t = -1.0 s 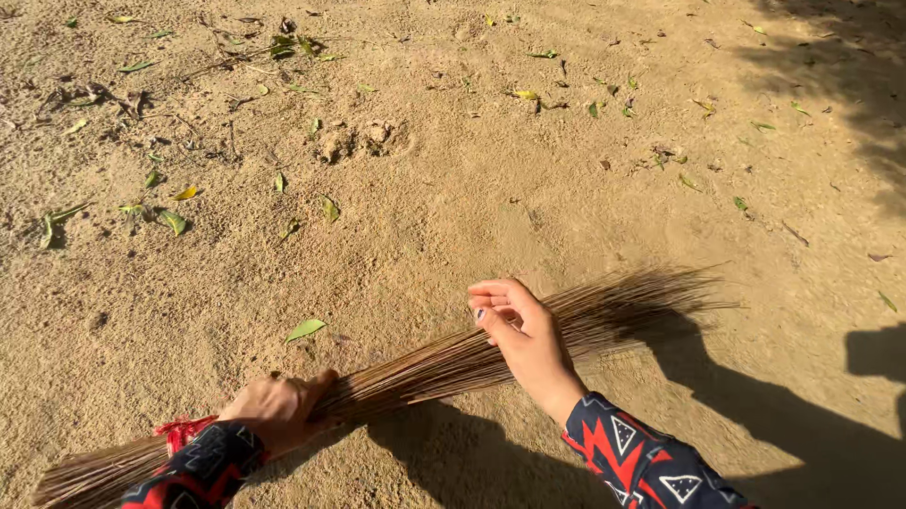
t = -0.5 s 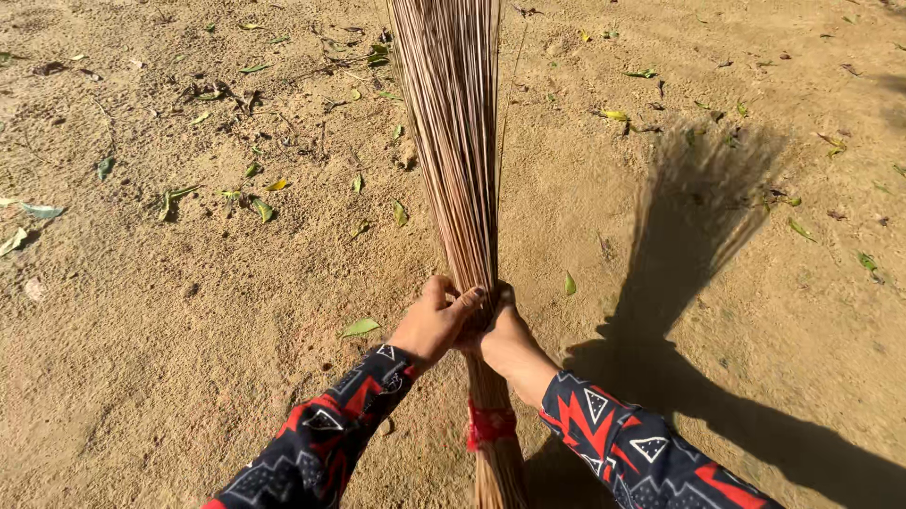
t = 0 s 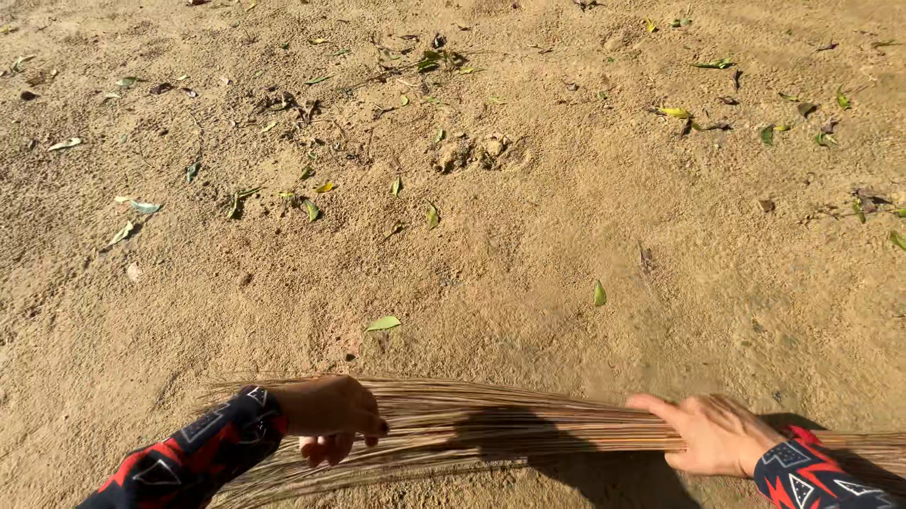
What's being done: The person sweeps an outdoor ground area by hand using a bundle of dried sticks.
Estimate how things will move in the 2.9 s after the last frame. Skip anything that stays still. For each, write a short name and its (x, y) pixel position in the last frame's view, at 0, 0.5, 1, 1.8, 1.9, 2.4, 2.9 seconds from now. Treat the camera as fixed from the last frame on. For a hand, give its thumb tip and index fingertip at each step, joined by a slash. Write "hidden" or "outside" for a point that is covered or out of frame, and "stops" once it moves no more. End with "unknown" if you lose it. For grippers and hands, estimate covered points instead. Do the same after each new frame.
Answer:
dried stick broom with red tie: (580, 426) (447, 379) (586, 269) (427, 335) (399, 304) (613, 357) (365, 218)
left hand: (387, 414)/(371, 436) (348, 290)/(341, 313) (558, 330)/(546, 333) (352, 340)/(374, 301) (329, 330)/(340, 284) (523, 370)/(518, 343) (374, 272)/(343, 261)
right hand: (670, 446)/(635, 385) (508, 397)/(489, 351) (596, 308)/(616, 292) (807, 260)/(779, 244) (766, 221)/(740, 206) (638, 244)/(617, 220) (607, 312)/(594, 289)

